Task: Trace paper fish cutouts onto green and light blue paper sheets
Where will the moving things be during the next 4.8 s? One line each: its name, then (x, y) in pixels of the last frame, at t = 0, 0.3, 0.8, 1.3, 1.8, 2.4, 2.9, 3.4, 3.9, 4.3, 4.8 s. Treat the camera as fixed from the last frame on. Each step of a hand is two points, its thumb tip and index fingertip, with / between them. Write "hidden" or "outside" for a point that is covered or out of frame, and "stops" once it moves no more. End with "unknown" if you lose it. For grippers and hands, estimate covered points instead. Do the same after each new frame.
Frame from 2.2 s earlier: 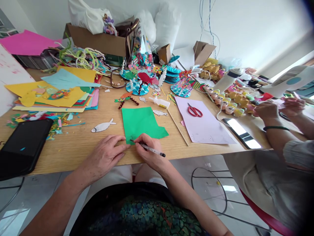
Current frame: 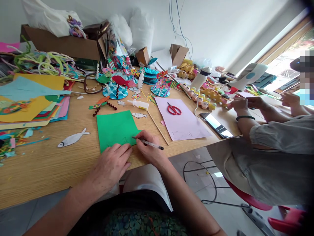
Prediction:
right hand: (138, 140)/(135, 140) (138, 140)/(135, 140) (138, 139)/(135, 140) (139, 141)/(137, 142) (141, 143)/(140, 145) (137, 140)/(135, 140) (141, 143)/(139, 144) (139, 141)/(137, 142) (138, 141)/(137, 142) (141, 144)/(140, 146) (138, 140)/(136, 141)

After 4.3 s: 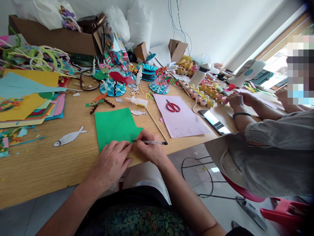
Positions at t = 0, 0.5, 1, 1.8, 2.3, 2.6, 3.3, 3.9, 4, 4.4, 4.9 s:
right hand: (140, 142)/(139, 143) (137, 138)/(134, 138) (139, 140)/(138, 142) (137, 140)/(135, 141) stops

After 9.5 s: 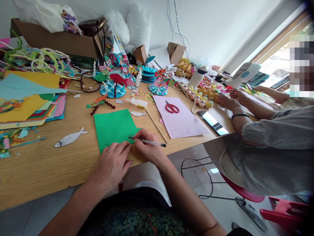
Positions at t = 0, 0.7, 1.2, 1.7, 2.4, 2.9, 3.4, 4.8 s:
clear pen with black tip: (148, 142) (144, 143) (145, 142) (144, 142) (144, 143) (145, 142) (144, 142) (158, 148)
right hand: (136, 140)/(134, 140) (133, 142)/(131, 142) (133, 142)/(131, 143) (133, 142)/(131, 143) (133, 142)/(131, 143) (133, 142)/(131, 143) (133, 142)/(131, 143) (147, 139)/(143, 138)

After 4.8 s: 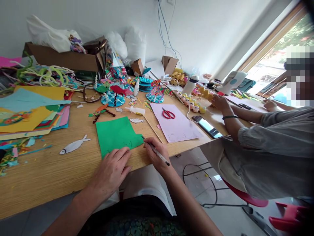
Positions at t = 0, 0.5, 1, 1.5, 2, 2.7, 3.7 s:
clear pen with black tip: (156, 151) (157, 145) (149, 141) (150, 142) (155, 142) (189, 137) (198, 130)
green paper sheet: (116, 136) (116, 136) (116, 136) (117, 137) (117, 136) (150, 133) (175, 126)
left hand: (128, 163)/(133, 154) (79, 157)/(85, 147) (87, 153)/(90, 141) (97, 149)/(100, 138) (104, 146)/(106, 140) (133, 140)/(136, 131) (139, 170)/(149, 165)
right hand: (146, 144)/(143, 143) (150, 143)/(148, 136) (144, 141)/(143, 131) (146, 139)/(144, 130) (148, 135)/(146, 133) (176, 131)/(177, 128) (196, 131)/(192, 127)

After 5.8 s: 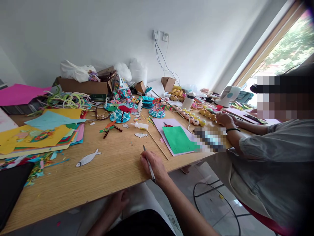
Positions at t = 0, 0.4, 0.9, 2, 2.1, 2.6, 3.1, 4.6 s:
clear pen with black tip: (149, 165) (151, 165) (150, 144) (143, 137) (143, 136) (142, 136) (139, 136) (132, 142)
large white paper fish: (87, 159) (87, 159) (90, 157) (111, 143) (113, 141) (130, 136) (126, 139) hidden
small white paper fish: (141, 135) (141, 135) (141, 135) (138, 135) (138, 135) (137, 139) (132, 137) hidden
right hand: (142, 158)/(140, 158) (142, 158)/(141, 159) (145, 143)/(142, 140) (141, 138)/(139, 133) (141, 138)/(139, 133) (140, 142)/(138, 133) (130, 140)/(133, 131) (129, 140)/(127, 138)

